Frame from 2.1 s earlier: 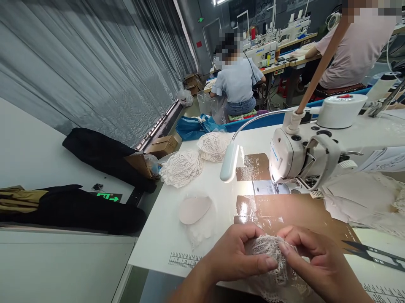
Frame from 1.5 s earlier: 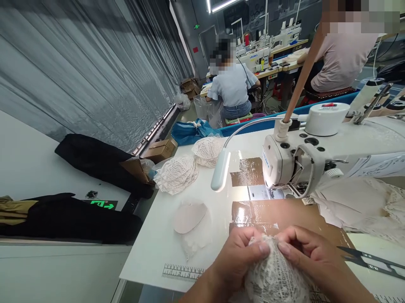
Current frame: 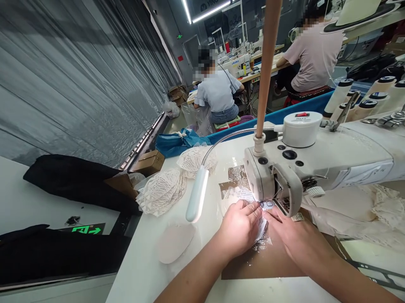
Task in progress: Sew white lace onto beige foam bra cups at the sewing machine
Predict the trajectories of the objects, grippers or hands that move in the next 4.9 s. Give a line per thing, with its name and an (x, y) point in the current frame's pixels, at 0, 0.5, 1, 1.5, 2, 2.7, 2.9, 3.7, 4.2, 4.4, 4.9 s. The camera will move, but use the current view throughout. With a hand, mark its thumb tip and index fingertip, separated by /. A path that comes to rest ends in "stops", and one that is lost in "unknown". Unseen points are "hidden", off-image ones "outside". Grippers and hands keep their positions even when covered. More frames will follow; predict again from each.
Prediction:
beige foam bra cup with white lace: (249, 221) (248, 218) (256, 250) (264, 257) (256, 244) (249, 235) (249, 236) (246, 231) stops
left hand: (261, 222)/(269, 217) (257, 216)/(261, 203) (253, 270)/(275, 265) (264, 246)/(270, 225) (257, 232)/(264, 213) (258, 235)/(256, 240) (255, 234)/(254, 239) (259, 247)/(272, 238) (263, 247)/(272, 239) (262, 247)/(272, 232) (261, 248)/(269, 227)
right hand: (290, 225)/(263, 212) (294, 232)/(265, 217) (292, 232)/(271, 225) (289, 230)/(268, 221) (288, 225)/(267, 217) (290, 230)/(276, 229) (289, 238)/(273, 239) (296, 247)/(281, 249) (293, 243)/(275, 243) stops

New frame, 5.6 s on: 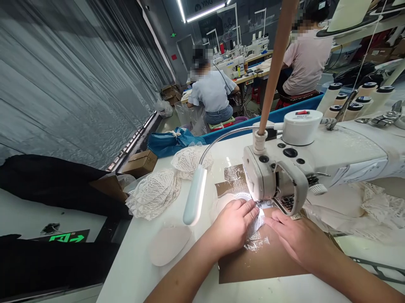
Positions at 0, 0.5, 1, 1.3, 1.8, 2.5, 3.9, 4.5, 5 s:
beige foam bra cup with white lace: (238, 215) (236, 209) (233, 205) (233, 205) (256, 242) (249, 237) (246, 227) (246, 224) (243, 216)
left hand: (252, 226)/(260, 210) (252, 222)/(262, 213) (247, 216)/(258, 205) (248, 216)/(254, 205) (263, 241)/(253, 238) (255, 236)/(256, 234) (254, 235)/(264, 229) (257, 229)/(263, 217) (256, 222)/(261, 212)
right hand: (282, 225)/(264, 221) (282, 222)/(262, 213) (280, 220)/(262, 212) (281, 221)/(261, 212) (283, 222)/(265, 215) (284, 241)/(268, 244) (282, 238)/(268, 240) (281, 221)/(261, 212) (279, 223)/(262, 218)

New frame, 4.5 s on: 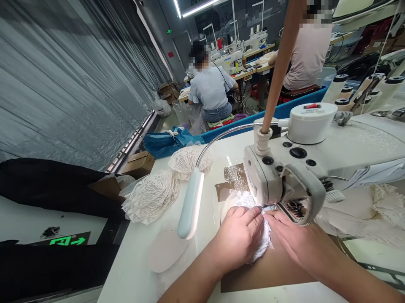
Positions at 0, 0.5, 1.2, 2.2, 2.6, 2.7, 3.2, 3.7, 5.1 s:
beige foam bra cup with white lace: (248, 227) (244, 219) (241, 215) (241, 213) (241, 214) (240, 214) (240, 212) stops
left hand: (260, 233)/(266, 220) (259, 226)/(264, 215) (262, 239)/(262, 222) (263, 241)/(266, 223) (260, 240)/(266, 224) (260, 241)/(265, 224) (262, 236)/(263, 216) (259, 242)/(258, 233) (260, 241)/(264, 229)
right hand: (286, 224)/(264, 214) (283, 226)/(265, 221) (282, 225)/(263, 216) (291, 234)/(263, 223) (294, 235)/(268, 227) (294, 236)/(267, 227) (293, 224)/(266, 213) (286, 227)/(269, 223) (292, 236)/(268, 231)

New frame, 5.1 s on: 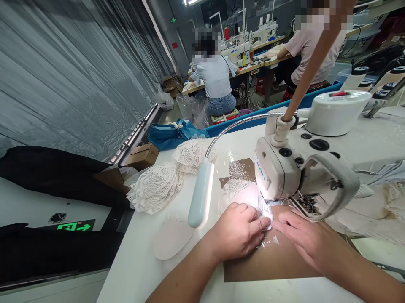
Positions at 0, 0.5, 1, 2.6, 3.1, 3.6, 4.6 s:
beige foam bra cup with white lace: (245, 205) (245, 204) (245, 203) (239, 199) (222, 194) stops
beige foam bra cup with white lace: (173, 242) (173, 242) (173, 242) (173, 242) (173, 242) (236, 294) (272, 255)
left hand: (266, 234)/(269, 223) (266, 233)/(269, 225) (268, 232)/(269, 224) (253, 207)/(252, 193) (219, 213)/(210, 195) (225, 284)/(221, 260) (269, 224)/(272, 222)
right hand: (297, 231)/(273, 226) (293, 227)/(269, 218) (295, 227)/(269, 217) (288, 223)/(268, 211) unknown

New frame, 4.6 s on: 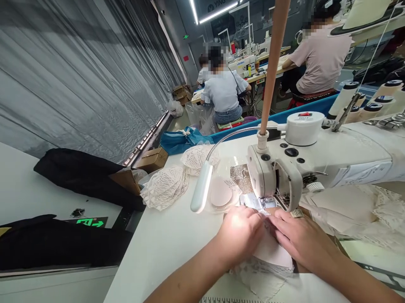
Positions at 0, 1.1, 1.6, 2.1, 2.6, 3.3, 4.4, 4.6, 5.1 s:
beige foam bra cup with white lace: (266, 252) (249, 233) (248, 230) (247, 228) (247, 229) (249, 231) (249, 232) (249, 230) (247, 227)
left hand: (262, 221)/(265, 220) (254, 224)/(264, 211) (260, 231)/(264, 219) (253, 223)/(258, 220) (255, 228)/(264, 219) (256, 232)/(266, 222) (262, 229)/(269, 219) (260, 229)/(269, 217) (236, 211)/(229, 215)
right hand: (278, 225)/(269, 223) (277, 217)/(267, 207) (283, 227)/(266, 221) (289, 228)/(268, 220) (286, 226)/(270, 224) unknown

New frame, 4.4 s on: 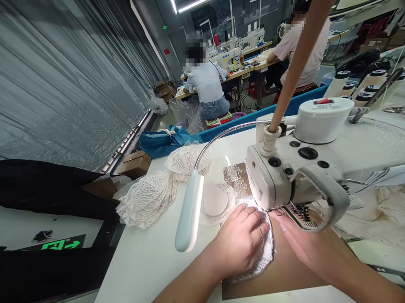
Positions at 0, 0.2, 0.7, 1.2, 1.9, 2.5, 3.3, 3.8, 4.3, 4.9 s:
beige foam bra cup with white lace: (251, 242) (250, 241) (248, 238) (247, 241) (247, 234) (247, 233) (248, 228) (246, 220) stops
left hand: (266, 241)/(272, 227) (264, 242)/(272, 226) (235, 222)/(227, 228) (245, 228)/(238, 232) (263, 238)/(268, 227) (257, 236)/(266, 218) (256, 230)/(265, 214) (254, 230)/(261, 218) (257, 232)/(253, 235) (254, 235)/(251, 240)
right hand: (288, 225)/(273, 219) (286, 232)/(268, 224) (277, 252)/(267, 251) (275, 255)/(262, 245) (278, 247)/(267, 247) (289, 226)/(268, 214) (288, 226)/(267, 216) (286, 227)/(269, 221) unknown

